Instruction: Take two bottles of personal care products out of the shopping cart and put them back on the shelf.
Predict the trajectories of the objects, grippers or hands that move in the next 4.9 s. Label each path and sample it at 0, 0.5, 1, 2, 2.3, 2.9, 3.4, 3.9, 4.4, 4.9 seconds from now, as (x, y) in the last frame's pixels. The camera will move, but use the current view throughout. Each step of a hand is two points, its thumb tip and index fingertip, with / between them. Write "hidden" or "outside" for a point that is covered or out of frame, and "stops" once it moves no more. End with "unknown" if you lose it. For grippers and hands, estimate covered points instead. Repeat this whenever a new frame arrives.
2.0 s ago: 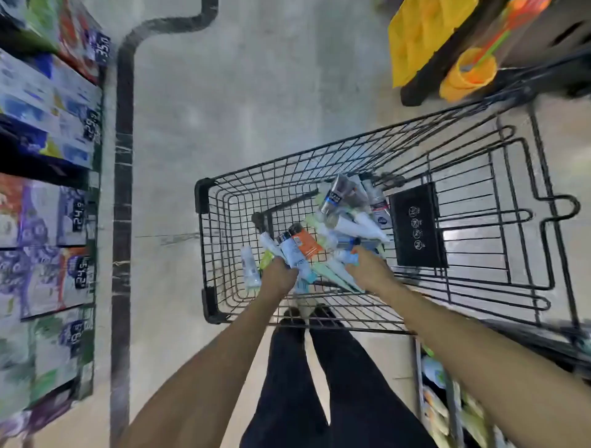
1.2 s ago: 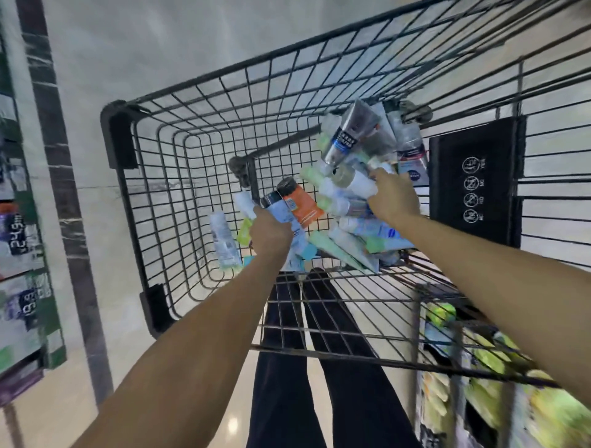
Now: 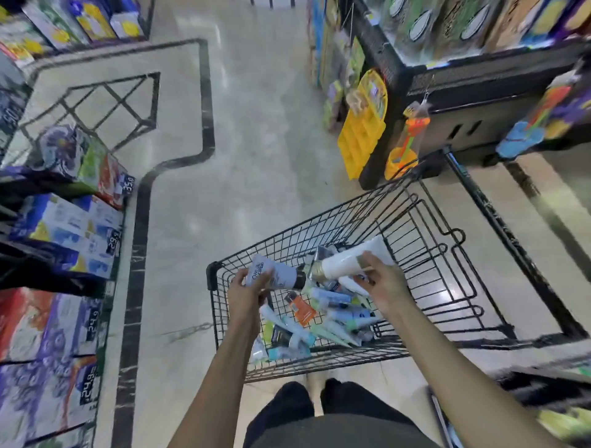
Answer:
pale blue L'Oreal Men Expert tube: (274, 274) (310, 294) (419, 446) hidden hidden hidden hidden hidden hidden hidden
white tube with gold cap: (351, 261) (395, 329) outside hidden hidden hidden hidden hidden hidden hidden
left hand: (275, 273)/(263, 268) (312, 277)/(316, 280) outside/(437, 445) unknown
right hand: (359, 260)/(365, 256) (411, 308)/(407, 303) outside unknown

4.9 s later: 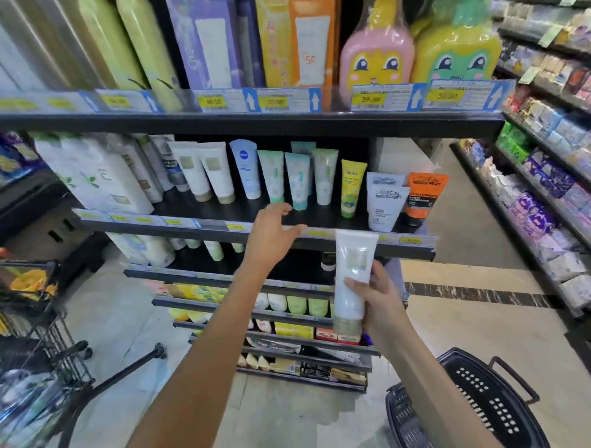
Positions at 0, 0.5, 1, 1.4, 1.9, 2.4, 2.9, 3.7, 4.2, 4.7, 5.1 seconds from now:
white tube with gold cap: (352, 282) (238, 197) (202, 175) (203, 185) stops
left hand: (303, 224)/(289, 207) (211, 230)/(202, 214) (199, 233)/(192, 224) (198, 231)/(192, 222) (190, 233)/(182, 214) (77, 377)/(60, 371) outside outside outside outside outside
right hand: (345, 284)/(349, 261) (228, 204)/(242, 187) (196, 182)/(210, 166) (198, 193)/(211, 175) (206, 202)/(221, 182) (110, 361)/(113, 340) outside outside outside outside (6, 414)/(5, 411)

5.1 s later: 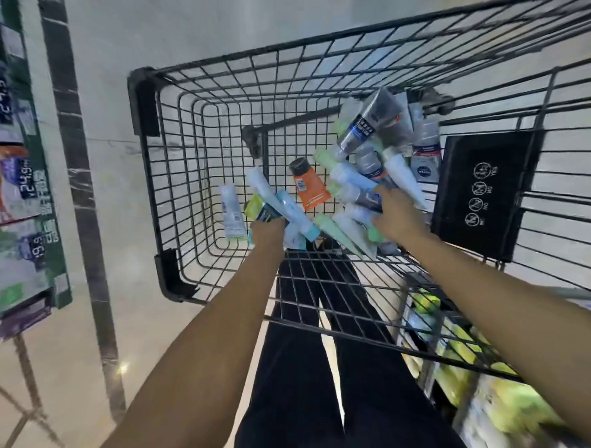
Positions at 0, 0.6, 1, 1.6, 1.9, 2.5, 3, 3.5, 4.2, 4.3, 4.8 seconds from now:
green and black men's face wash tube: (261, 210) (274, 202) (332, 187) outside outside outside outside outside outside outside outside
silver men's face wash tube: (360, 197) (367, 200) (435, 211) outside outside outside outside outside outside outside outside
left hand: (285, 221)/(277, 224) (297, 217)/(282, 211) (339, 222)/(311, 198) outside outside outside outside outside outside outside outside
right hand: (375, 215)/(377, 197) (379, 212)/(372, 196) (448, 238)/(465, 214) outside outside outside outside outside outside outside outside

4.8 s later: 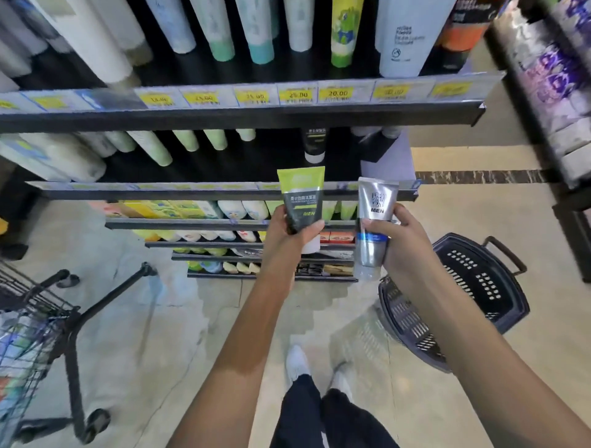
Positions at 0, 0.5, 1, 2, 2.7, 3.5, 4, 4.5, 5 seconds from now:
green and black men's face wash tube: (303, 202) (307, 154) (312, 141) (320, 152) stops
silver men's face wash tube: (373, 227) (363, 212) (364, 207) (348, 210) (287, 216) outside outside outside outside
left hand: (323, 227)/(309, 208) (323, 180)/(309, 166) (328, 159)/(307, 146) (310, 175)/(286, 155) (189, 214)/(169, 191) outside outside outside outside
right hand: (361, 227)/(368, 206) (359, 210)/(362, 193) (358, 205)/(362, 186) (339, 209)/(346, 185) (269, 209)/(280, 174) (18, 201)/(30, 167) outside outside outside

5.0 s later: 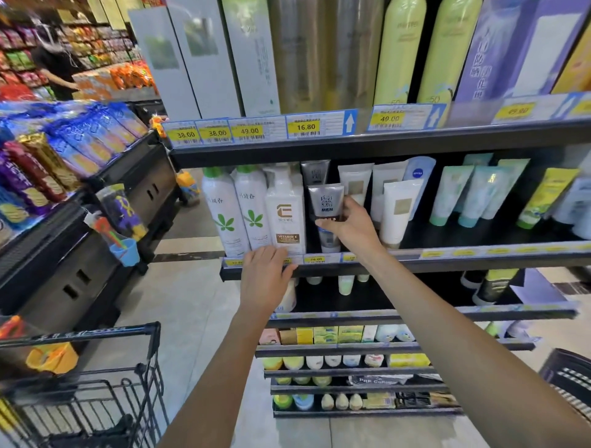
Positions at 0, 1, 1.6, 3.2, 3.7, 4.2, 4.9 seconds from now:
silver men's face wash tube: (327, 215) (321, 202) stops
left hand: (292, 263)/(283, 259) (292, 263)/(284, 258) (268, 293)/(265, 273) outside outside outside outside
right hand: (316, 222)/(327, 203) (316, 215)/(327, 201) (322, 273)/(318, 254) outside outside outside outside

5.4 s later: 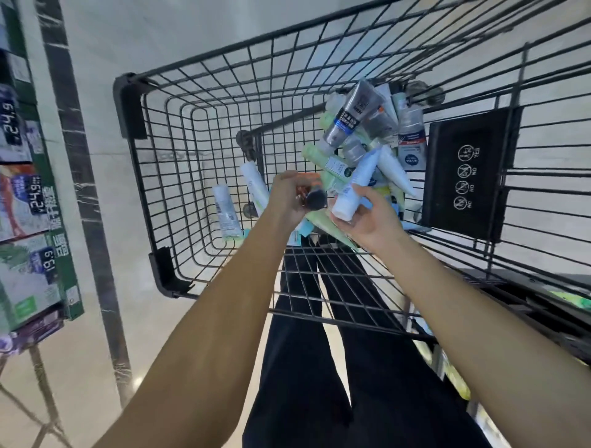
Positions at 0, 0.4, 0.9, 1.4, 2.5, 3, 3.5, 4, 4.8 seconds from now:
orange L'Oreal Men Expert tube: (311, 194) (315, 189) (400, 284) outside outside outside outside outside outside
light blue Nivea tube: (356, 183) (381, 162) (521, 260) outside outside outside outside outside outside
left hand: (316, 189)/(308, 179) (324, 208)/(319, 171) (415, 405)/(439, 277) outside outside outside outside outside outside
right hand: (348, 190)/(346, 194) (360, 200)/(381, 174) (535, 409)/(558, 332) outside outside outside outside outside outside

